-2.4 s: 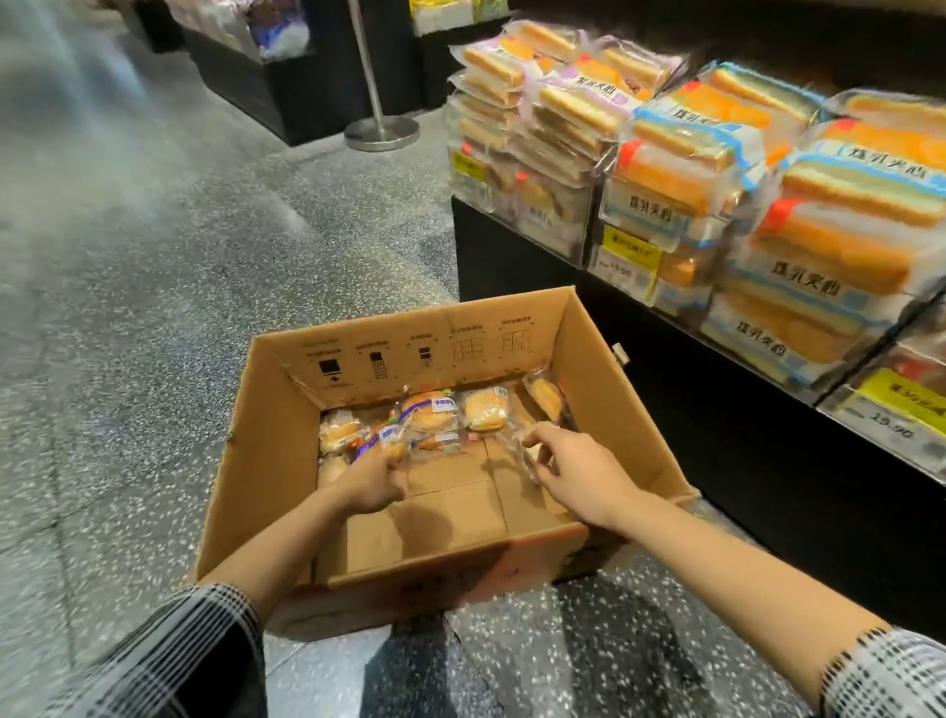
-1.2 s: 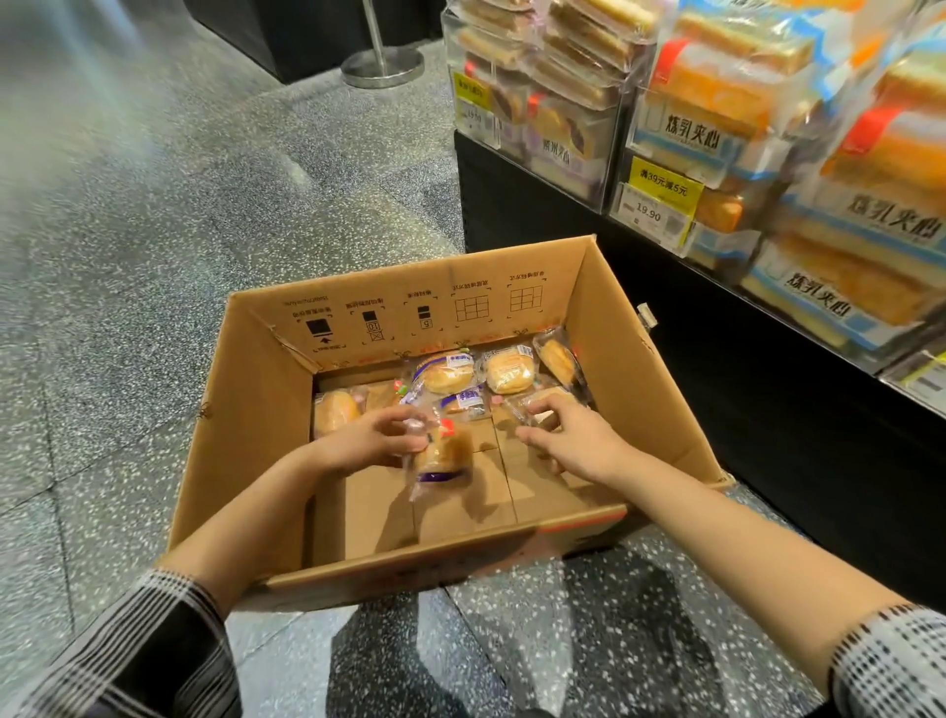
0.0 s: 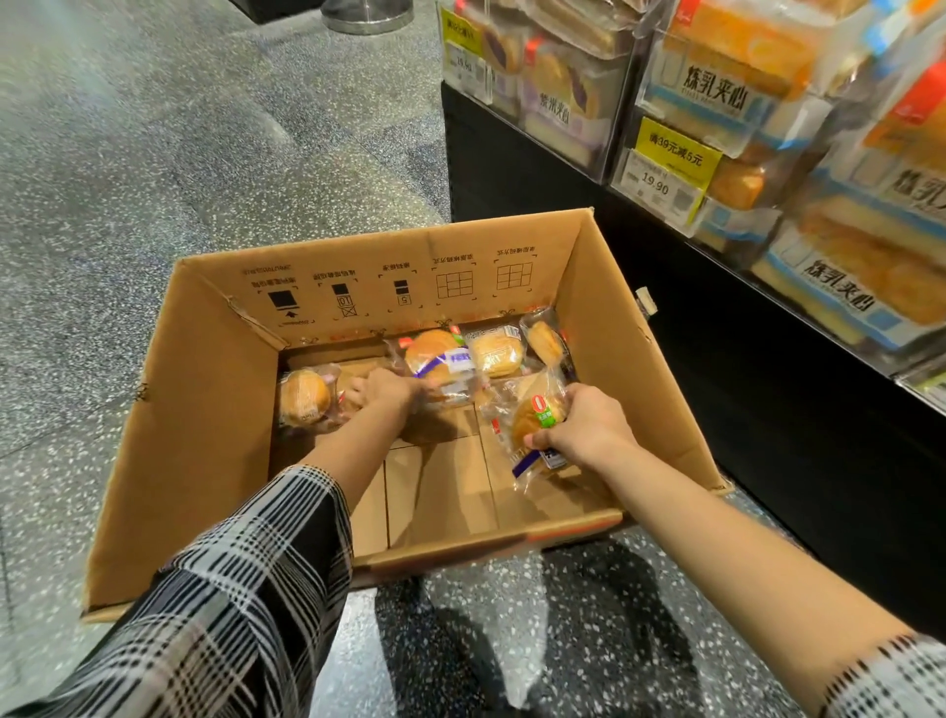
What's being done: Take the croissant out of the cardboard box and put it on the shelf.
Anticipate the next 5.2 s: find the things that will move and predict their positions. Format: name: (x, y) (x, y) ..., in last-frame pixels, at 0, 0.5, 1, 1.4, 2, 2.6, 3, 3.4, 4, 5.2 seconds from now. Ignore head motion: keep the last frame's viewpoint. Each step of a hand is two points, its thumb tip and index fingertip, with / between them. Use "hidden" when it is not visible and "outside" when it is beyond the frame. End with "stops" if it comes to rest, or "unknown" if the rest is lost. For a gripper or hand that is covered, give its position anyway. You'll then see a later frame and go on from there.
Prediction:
wrapped bread with purple stripe: (538, 422) (556, 377) (831, 328) outside hidden hidden hidden hidden hidden hidden
wrapped bread with purple stripe: (435, 357) (463, 387) (667, 312) outside hidden hidden hidden hidden hidden hidden
left hand: (448, 377)/(391, 389) (452, 392)/(430, 389) (633, 370)/(572, 351) outside unknown
right hand: (518, 438)/(548, 413) (546, 383)/(577, 355) (865, 354)/(847, 304) unknown

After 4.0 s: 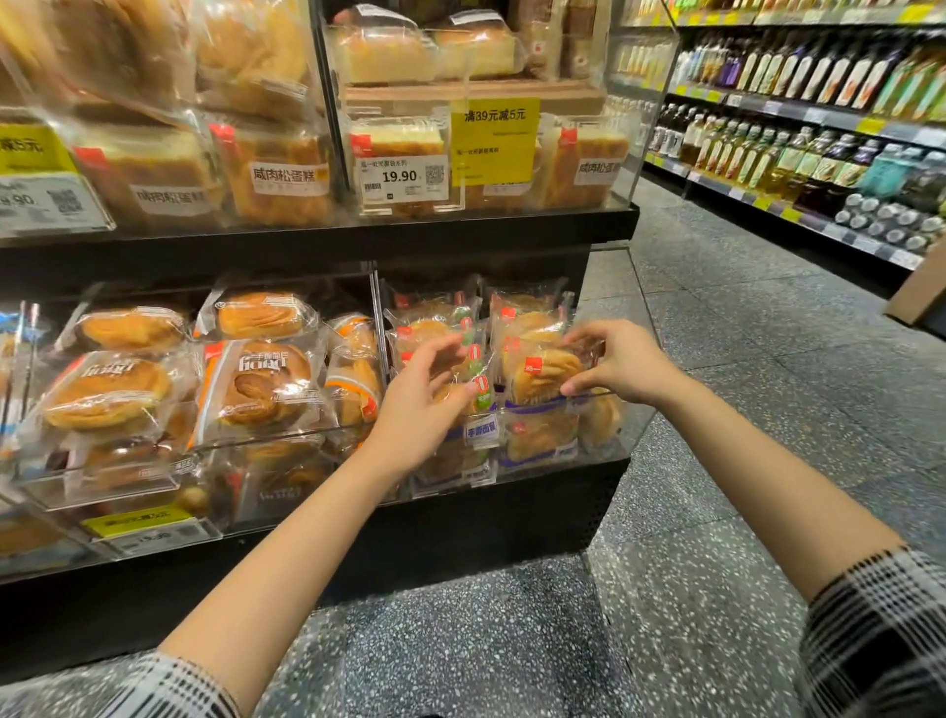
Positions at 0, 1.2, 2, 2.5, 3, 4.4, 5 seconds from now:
wrapped bread with purple stripe: (544, 375) (536, 352) (536, 385) stops
left hand: (474, 385)/(463, 332) (473, 397)/(466, 342) (266, 508)/(287, 481) outside outside outside outside
right hand: (558, 397)/(556, 347) (514, 387)/(507, 367) (252, 390)/(241, 379) outside outside outside outside

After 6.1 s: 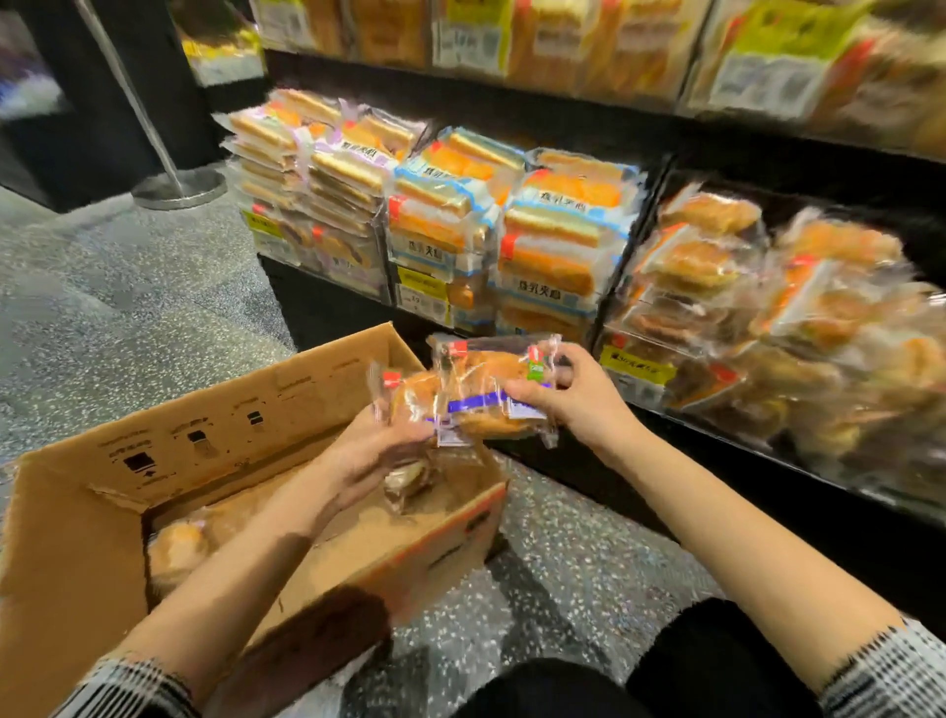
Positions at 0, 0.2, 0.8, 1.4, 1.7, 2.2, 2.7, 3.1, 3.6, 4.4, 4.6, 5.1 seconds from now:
wrapped bread with purple stripe: (495, 389) (622, 366) outside outside outside outside outside outside outside outside outside hidden
wrapped bread with purple stripe: (417, 401) (559, 378) outside outside outside outside outside outside outside outside outside outside
left hand: (435, 444)/(440, 403) (576, 420)/(556, 372) outside outside outside outside outside outside outside outside outside outside
right hand: (498, 391)/(531, 353) (641, 369)/(685, 296) outside outside outside outside outside outside outside outside outside outside

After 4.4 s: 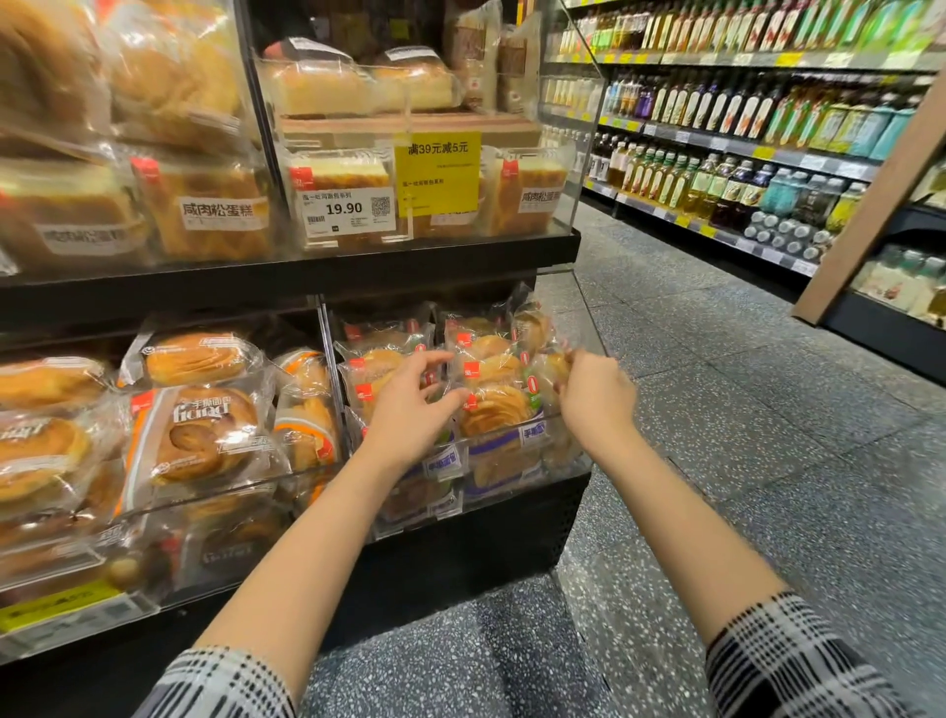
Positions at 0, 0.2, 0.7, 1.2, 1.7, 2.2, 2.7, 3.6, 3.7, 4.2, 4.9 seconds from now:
left hand: (468, 384)/(455, 345) (454, 371)/(448, 340) (327, 437)/(336, 421) outside outside unknown
right hand: (578, 376)/(577, 371) (578, 371)/(581, 362) (392, 320)/(416, 344) outside outside outside outside outside outside outside outside

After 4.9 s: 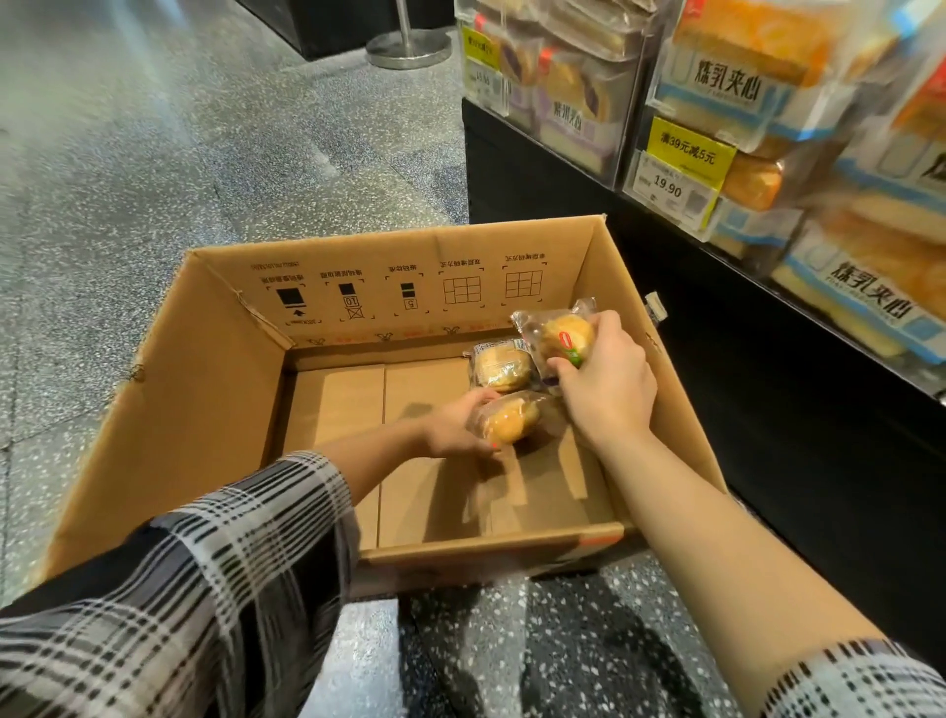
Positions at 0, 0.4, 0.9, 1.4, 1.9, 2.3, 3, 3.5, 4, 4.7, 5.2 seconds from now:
wrapped bread with purple stripe: (565, 339) (571, 339) outside hidden hidden hidden hidden hidden hidden hidden hidden
wrapped bread with purple stripe: (511, 420) (448, 411) (634, 321) hidden hidden hidden hidden hidden hidden hidden hidden
left hand: (498, 455)/(503, 405) (430, 381)/(440, 398) (616, 255)/(651, 273) unknown
right hand: (556, 353)/(585, 324) (550, 344)/(590, 316) outside unknown

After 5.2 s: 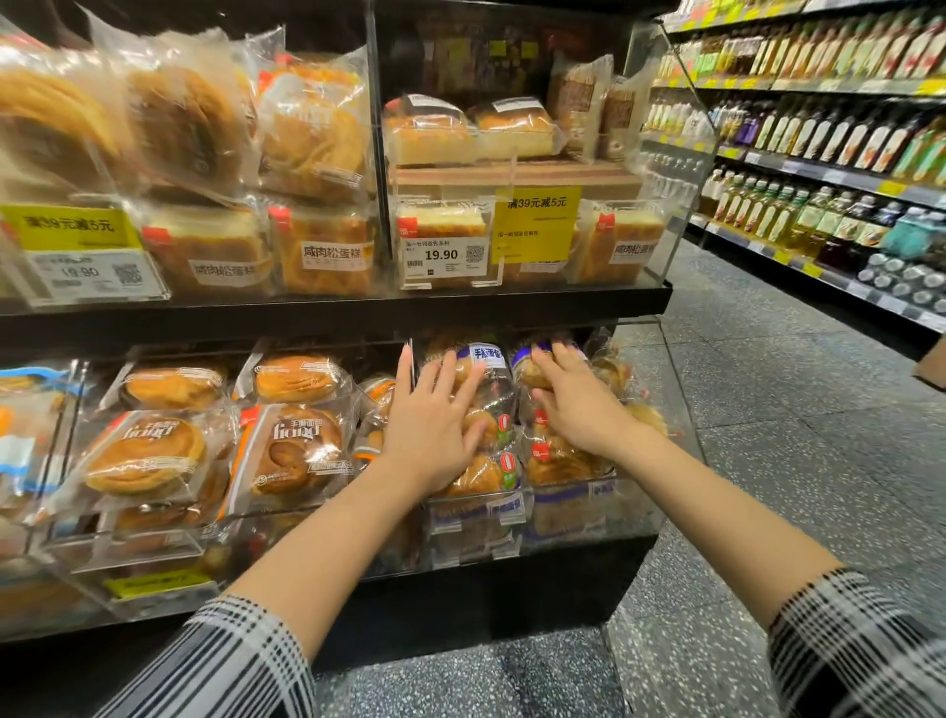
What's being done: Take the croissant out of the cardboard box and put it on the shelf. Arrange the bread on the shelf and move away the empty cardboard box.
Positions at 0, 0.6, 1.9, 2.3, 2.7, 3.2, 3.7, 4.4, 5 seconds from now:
wrapped bread with purple stripe: outside outside outside outside outside outside outside outside (51, 653)
left hand: (494, 409)/(482, 359) (283, 529)/(321, 517) outside outside outside outside outside outside outside
right hand: (535, 386)/(537, 339) (369, 391)/(357, 384) outside outside outside outside outside outside (156, 619)/(219, 549)

